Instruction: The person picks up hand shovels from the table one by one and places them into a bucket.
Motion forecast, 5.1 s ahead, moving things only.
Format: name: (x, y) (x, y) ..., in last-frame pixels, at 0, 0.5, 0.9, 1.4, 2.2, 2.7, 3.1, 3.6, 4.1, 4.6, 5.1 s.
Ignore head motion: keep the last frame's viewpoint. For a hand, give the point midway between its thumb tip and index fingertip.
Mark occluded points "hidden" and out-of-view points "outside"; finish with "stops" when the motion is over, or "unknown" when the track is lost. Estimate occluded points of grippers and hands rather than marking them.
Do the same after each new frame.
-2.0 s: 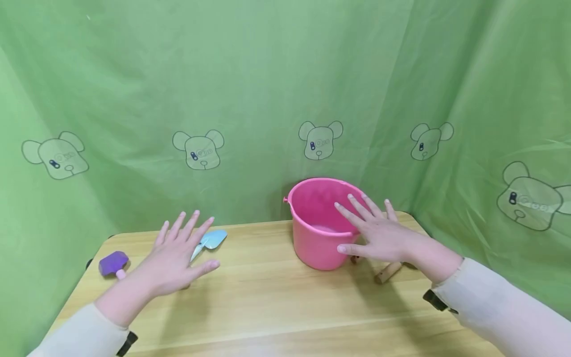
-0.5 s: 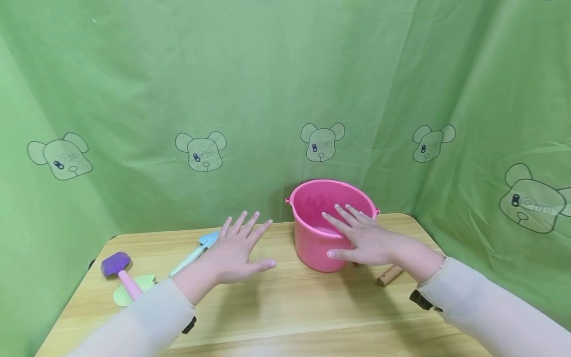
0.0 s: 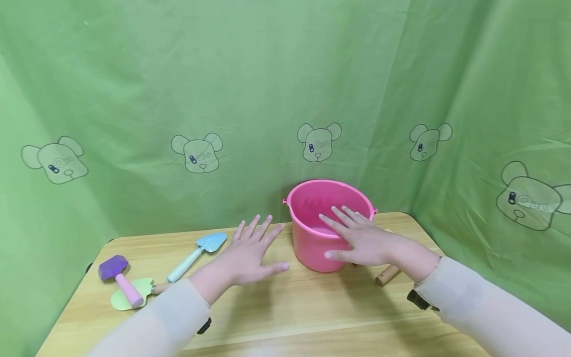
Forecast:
pink plastic bucket: (326, 225) (326, 225) (326, 225) (326, 225) (326, 225) (327, 225) (325, 225) (322, 226) (317, 227) (311, 228) (305, 229)

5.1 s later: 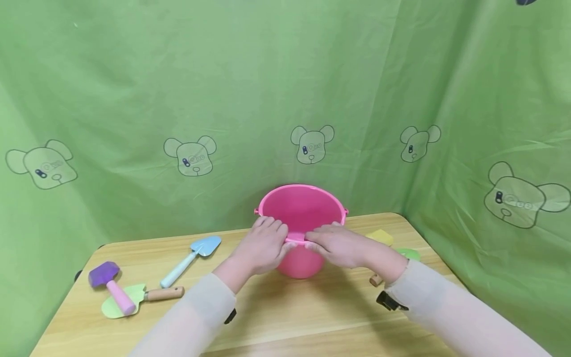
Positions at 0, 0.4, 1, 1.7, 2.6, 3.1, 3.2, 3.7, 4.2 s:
pink plastic bucket: (300, 231) (294, 232) (286, 234) (275, 236) (270, 239) (272, 243) stops
left hand: (303, 240) (298, 242) (289, 245) (279, 249) (275, 254) (276, 259) stops
right hand: (318, 248) (314, 250) (306, 252) (296, 254) (293, 258) (295, 264) stops

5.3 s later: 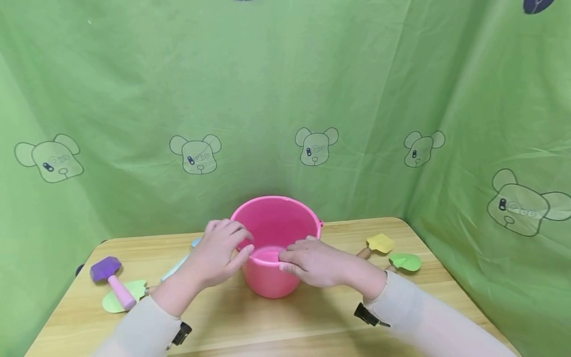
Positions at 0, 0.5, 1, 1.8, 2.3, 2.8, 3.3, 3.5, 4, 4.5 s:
light blue hand shovel: (186, 259) (186, 259) (186, 259) (197, 253) (198, 252) (197, 251) (198, 249) (200, 248) (201, 245) (202, 244)
left hand: (266, 244) (239, 226) (216, 225) (203, 255) (201, 263) (200, 264) (200, 261) (203, 259) (205, 252) (205, 251)

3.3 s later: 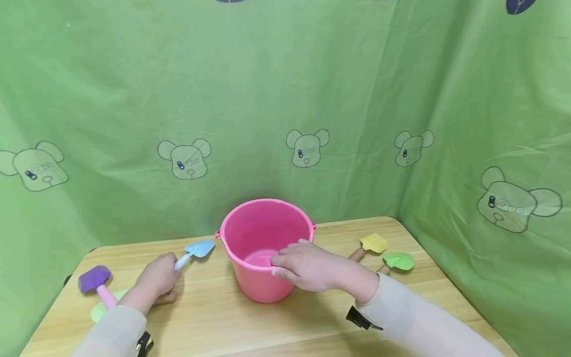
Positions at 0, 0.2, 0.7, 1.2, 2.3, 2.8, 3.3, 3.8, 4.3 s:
left hand: (192, 267) (195, 265) (197, 259) (197, 257) (200, 257) (202, 253) (203, 251) stops

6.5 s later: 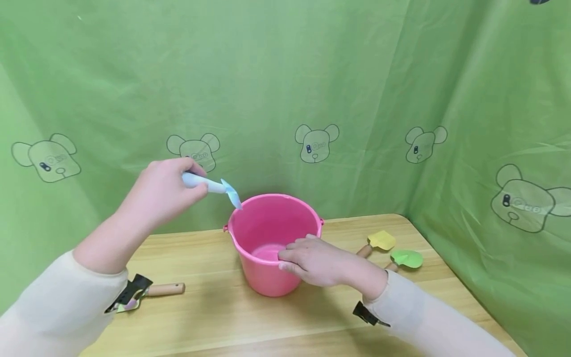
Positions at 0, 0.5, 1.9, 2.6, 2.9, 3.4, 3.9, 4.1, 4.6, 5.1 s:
light blue hand shovel: (215, 186) (228, 197) (268, 233) (275, 237) (281, 239) (285, 241) (282, 243) (282, 246) stops
left hand: (219, 184) (232, 194) (274, 226) (286, 230) (291, 232) (295, 234) (294, 240) (292, 242) (285, 246) (284, 249)

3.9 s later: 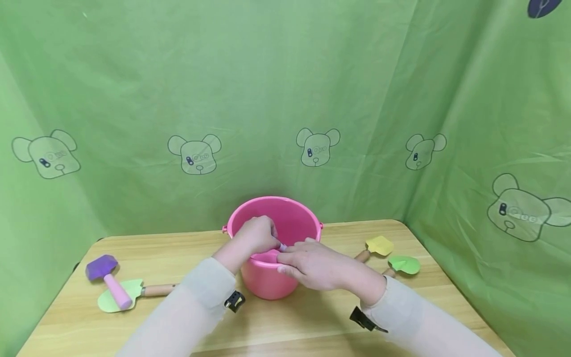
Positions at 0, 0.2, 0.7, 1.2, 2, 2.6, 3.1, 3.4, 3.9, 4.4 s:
left hand: (293, 243) (290, 245) (283, 249) (283, 252) (285, 250) (289, 245) (289, 233) (288, 229) (286, 225) (279, 223)

